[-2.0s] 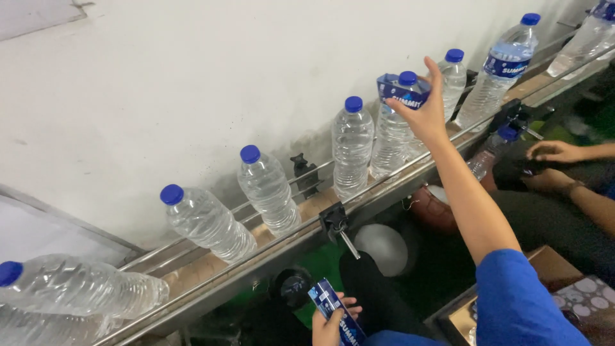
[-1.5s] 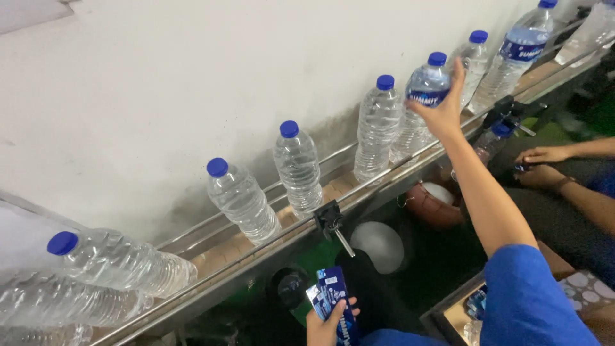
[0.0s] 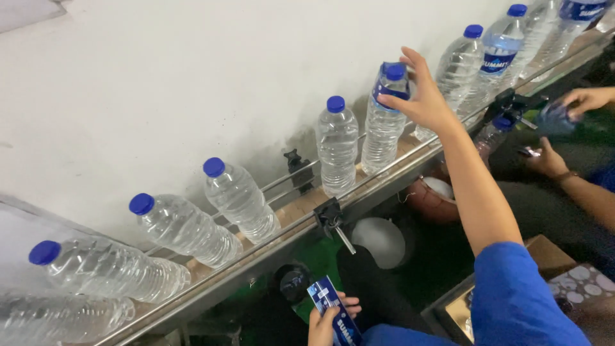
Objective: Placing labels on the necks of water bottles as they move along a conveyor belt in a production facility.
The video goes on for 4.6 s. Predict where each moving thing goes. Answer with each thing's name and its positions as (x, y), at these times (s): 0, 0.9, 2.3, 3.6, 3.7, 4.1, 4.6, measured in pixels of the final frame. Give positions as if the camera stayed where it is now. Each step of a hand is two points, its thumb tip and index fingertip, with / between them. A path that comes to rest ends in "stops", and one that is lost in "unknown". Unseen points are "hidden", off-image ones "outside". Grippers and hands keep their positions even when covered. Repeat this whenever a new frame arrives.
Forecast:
stack of blue labels: (332, 309) (333, 296) (323, 304) (331, 305) (334, 304) (326, 292) (337, 292)
blue Summit sleeve label: (391, 91) (434, 93) (434, 93) hidden hidden hidden hidden
blue Summit sleeve label: hidden hidden (393, 77) (442, 74) stops
blue Summit sleeve label: hidden hidden hidden (363, 130) (383, 76) (395, 58) (395, 58)
left hand: (338, 303)/(345, 295) (340, 292)/(347, 297) (327, 296)/(333, 288) (333, 283)/(344, 290) (340, 296)/(342, 286) (333, 280)/(332, 274) (341, 273)/(352, 286)
right hand: (382, 98)/(403, 50) (404, 127)/(470, 77) (391, 83)/(406, 49) (375, 149)/(374, 140) (388, 88)/(391, 72) (373, 177)/(376, 153) (354, 197)/(351, 195)

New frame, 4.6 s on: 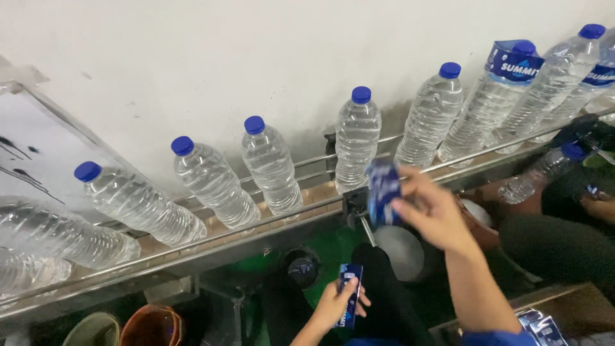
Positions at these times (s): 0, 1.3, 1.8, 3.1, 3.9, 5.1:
stack of blue labels: (348, 293) (333, 302) (331, 304) (335, 301) (339, 308) (332, 305)
blue Summit sleeve label: (383, 192) (446, 111) outside outside outside hidden
blue Summit sleeve label: hidden hidden hidden hidden (404, 187) (459, 87)
left hand: (356, 277)/(364, 292) (341, 295)/(341, 292) (339, 293)/(342, 296) (344, 293)/(346, 293) (340, 284)/(351, 299) (339, 292)/(344, 299)
right hand: (393, 205)/(390, 202) (431, 123)/(466, 89) (401, 211)/(404, 203) (454, 151)/(484, 135) (419, 191)/(415, 183) (343, 307)/(349, 298)

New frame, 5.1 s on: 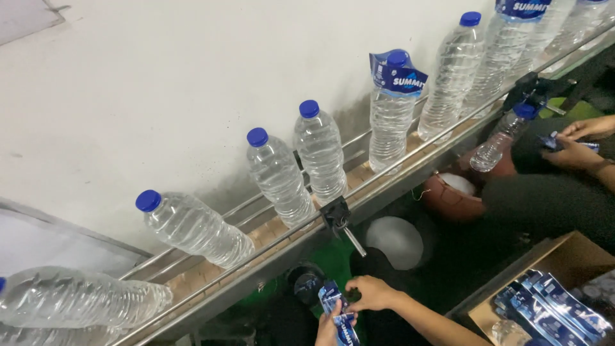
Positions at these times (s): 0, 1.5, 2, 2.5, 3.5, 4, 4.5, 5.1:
blue Summit sleeve label: hidden hidden (327, 299) (265, 197) (329, 140) (560, 10) stops
blue Summit sleeve label: hidden hidden hidden hidden hidden hidden (305, 294) (237, 153)
left hand: (341, 297)/(349, 303) (340, 305)/(346, 300) (329, 297)/(341, 302) (317, 294)/(337, 300) (336, 305)/(338, 296) (346, 299)/(346, 300) (325, 295)/(348, 301) (330, 293)/(343, 299)
right hand: (348, 311)/(351, 300) (389, 142)/(413, 117) (338, 310)/(338, 299) (295, 204)/(290, 193) (333, 152)/(349, 89) (376, 209)/(381, 194) (321, 294)/(322, 291) (280, 144)/(268, 100)

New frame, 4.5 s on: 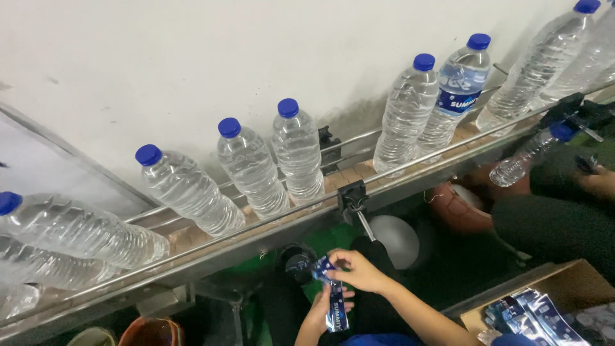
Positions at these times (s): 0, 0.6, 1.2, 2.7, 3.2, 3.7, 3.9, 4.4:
stack of blue labels: (335, 306) (333, 297) (333, 298) (361, 300) (354, 299) (347, 306) (367, 300) (360, 294)
blue Summit sleeve label: (323, 269) (338, 102) (401, 94) outside stops
blue Summit sleeve label: hidden hidden hidden (463, 79) (503, 49) stops
blue Summit sleeve label: hidden hidden hidden hidden hidden (345, 267) (371, 138) (367, 104)
left hand: (328, 278)/(348, 288) (333, 277)/(343, 285) (341, 290)/(346, 289) (372, 290)/(379, 302) (371, 306)/(365, 302) (344, 270)/(355, 273) (378, 297)/(379, 306) (377, 298)/(378, 304)
right hand: (328, 275)/(329, 272) (325, 118)/(322, 71) (380, 110)/(420, 50) (423, 113)/(422, 94) (423, 133)/(471, 84) (368, 275)/(361, 270) (368, 164)/(369, 153) (358, 118)/(378, 78)

